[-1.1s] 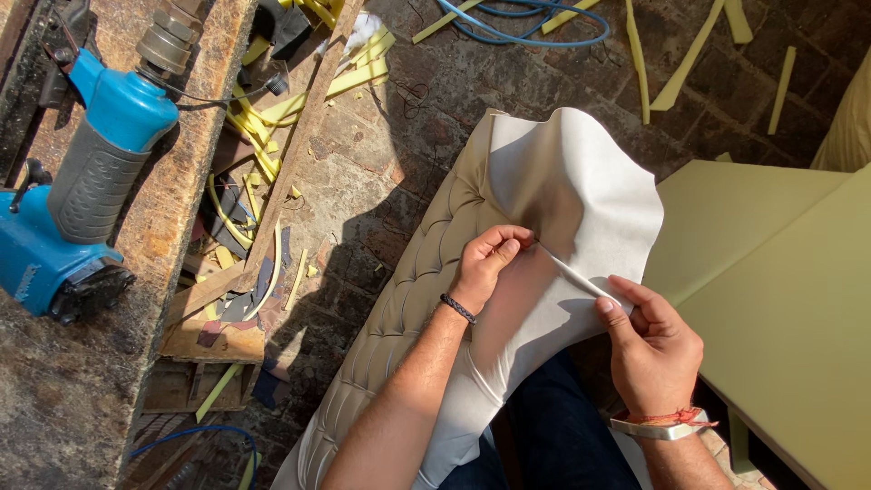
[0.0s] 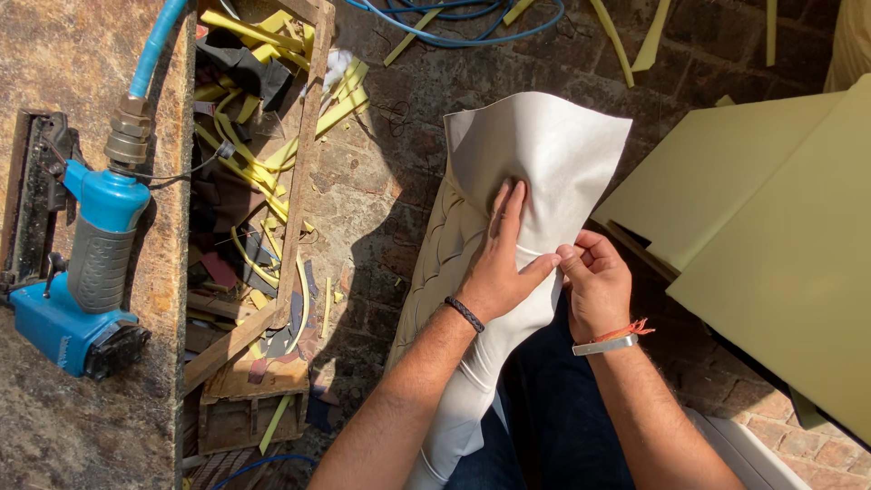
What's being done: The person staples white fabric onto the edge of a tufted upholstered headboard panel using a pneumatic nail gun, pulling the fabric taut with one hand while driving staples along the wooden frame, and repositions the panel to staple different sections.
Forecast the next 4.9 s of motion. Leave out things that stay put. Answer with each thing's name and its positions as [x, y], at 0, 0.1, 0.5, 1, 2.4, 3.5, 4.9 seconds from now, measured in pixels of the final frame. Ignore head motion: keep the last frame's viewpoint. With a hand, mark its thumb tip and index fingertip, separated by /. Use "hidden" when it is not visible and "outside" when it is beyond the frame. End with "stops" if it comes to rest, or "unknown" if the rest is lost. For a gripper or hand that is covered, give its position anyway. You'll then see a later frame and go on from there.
blue pneumatic nail gun: [90, 261] [90, 261] [90, 261] [90, 261] [73, 217] [420, 180] [160, 86]
tufted headboard panel with white fabric: [479, 279] [479, 278] [477, 285] [455, 265] [347, 282] [363, 239] [417, 221]
left hand: [555, 258]/[514, 181] [553, 257]/[516, 183] [499, 215]/[497, 183] [603, 240]/[561, 157] [402, 146]/[364, 117] [334, 166]/[318, 145] [459, 198]/[405, 122]
right hand: [565, 244]/[566, 234] [574, 228]/[565, 234] [585, 187]/[546, 193] [527, 194]/[527, 189] [140, 230]/[17, 187] [425, 211]/[433, 200] [481, 58]/[473, 61]

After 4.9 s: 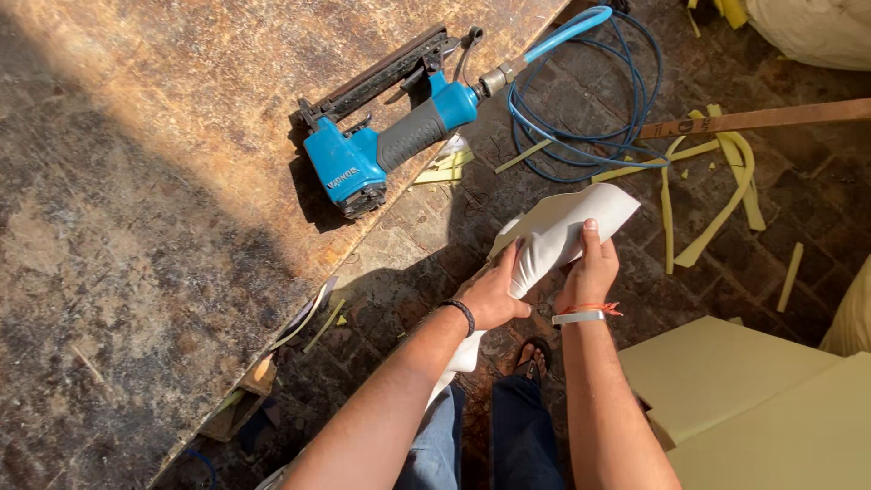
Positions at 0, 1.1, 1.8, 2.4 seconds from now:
blue pneumatic nail gun: [388, 136] [388, 136] [382, 135] [652, 289]
tufted headboard panel with white fabric: [483, 313] [474, 295] [457, 322] [509, 302]
left hand: [528, 313]/[511, 235] [555, 258]/[545, 247] [565, 254]/[556, 240] [568, 246]/[552, 234]
right hand: [595, 226]/[585, 223] [582, 212]/[560, 216] [403, 176]/[361, 95] [620, 295]/[638, 278]

